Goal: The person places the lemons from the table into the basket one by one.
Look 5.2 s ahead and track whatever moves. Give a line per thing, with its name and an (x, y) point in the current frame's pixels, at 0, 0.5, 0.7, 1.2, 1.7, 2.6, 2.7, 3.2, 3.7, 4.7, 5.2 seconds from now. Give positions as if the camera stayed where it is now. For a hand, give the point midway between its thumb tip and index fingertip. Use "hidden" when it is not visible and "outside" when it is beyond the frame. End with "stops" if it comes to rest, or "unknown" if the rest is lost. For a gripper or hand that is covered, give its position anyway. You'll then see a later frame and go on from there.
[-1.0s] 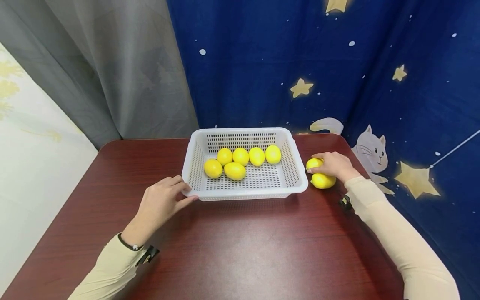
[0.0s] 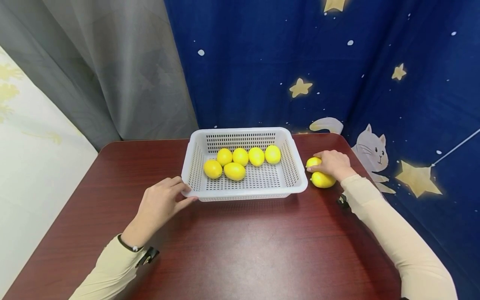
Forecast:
yellow lemon: (316, 165) (315, 164) (315, 164) (316, 165) (315, 163) (314, 145) (313, 142) (302, 139) (277, 142) (255, 146) (251, 150)
right hand: (308, 162) (311, 165) (310, 164) (310, 163) (310, 162) (309, 145) (308, 143) (298, 140) (272, 143) (249, 146) (245, 153)

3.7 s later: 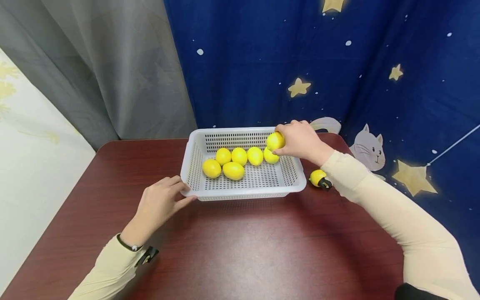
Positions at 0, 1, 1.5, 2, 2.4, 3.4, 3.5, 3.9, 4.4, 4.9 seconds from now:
yellow lemon: (276, 142) (254, 145) (250, 149) (248, 155) (247, 158) (246, 165) (246, 165) (246, 168) stops
right hand: (271, 143) (248, 146) (244, 152) (243, 157) (243, 159) (241, 166) (241, 167) (241, 169) (240, 169) (239, 157)

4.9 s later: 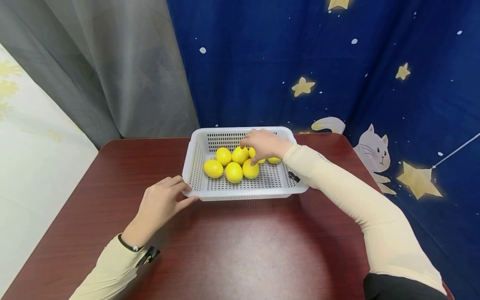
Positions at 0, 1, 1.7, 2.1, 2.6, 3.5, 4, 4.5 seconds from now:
right hand: (242, 157) (262, 153) (289, 152) (306, 156) (318, 163) (320, 175) stops

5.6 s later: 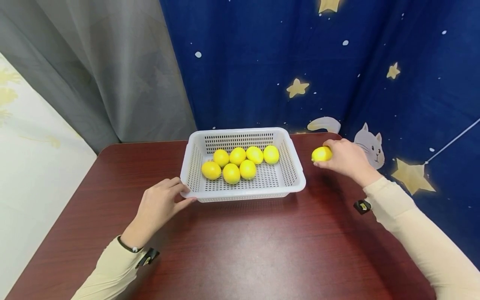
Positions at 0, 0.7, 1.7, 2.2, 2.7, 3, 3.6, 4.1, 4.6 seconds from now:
yellow lemon: (323, 155) (298, 141) (270, 141) (260, 141) (255, 143) (253, 143) (256, 148) (260, 149) (259, 156)
right hand: (316, 155) (291, 142) (264, 143) (253, 143) (248, 144) (246, 144) (249, 150) (254, 150) (254, 156)

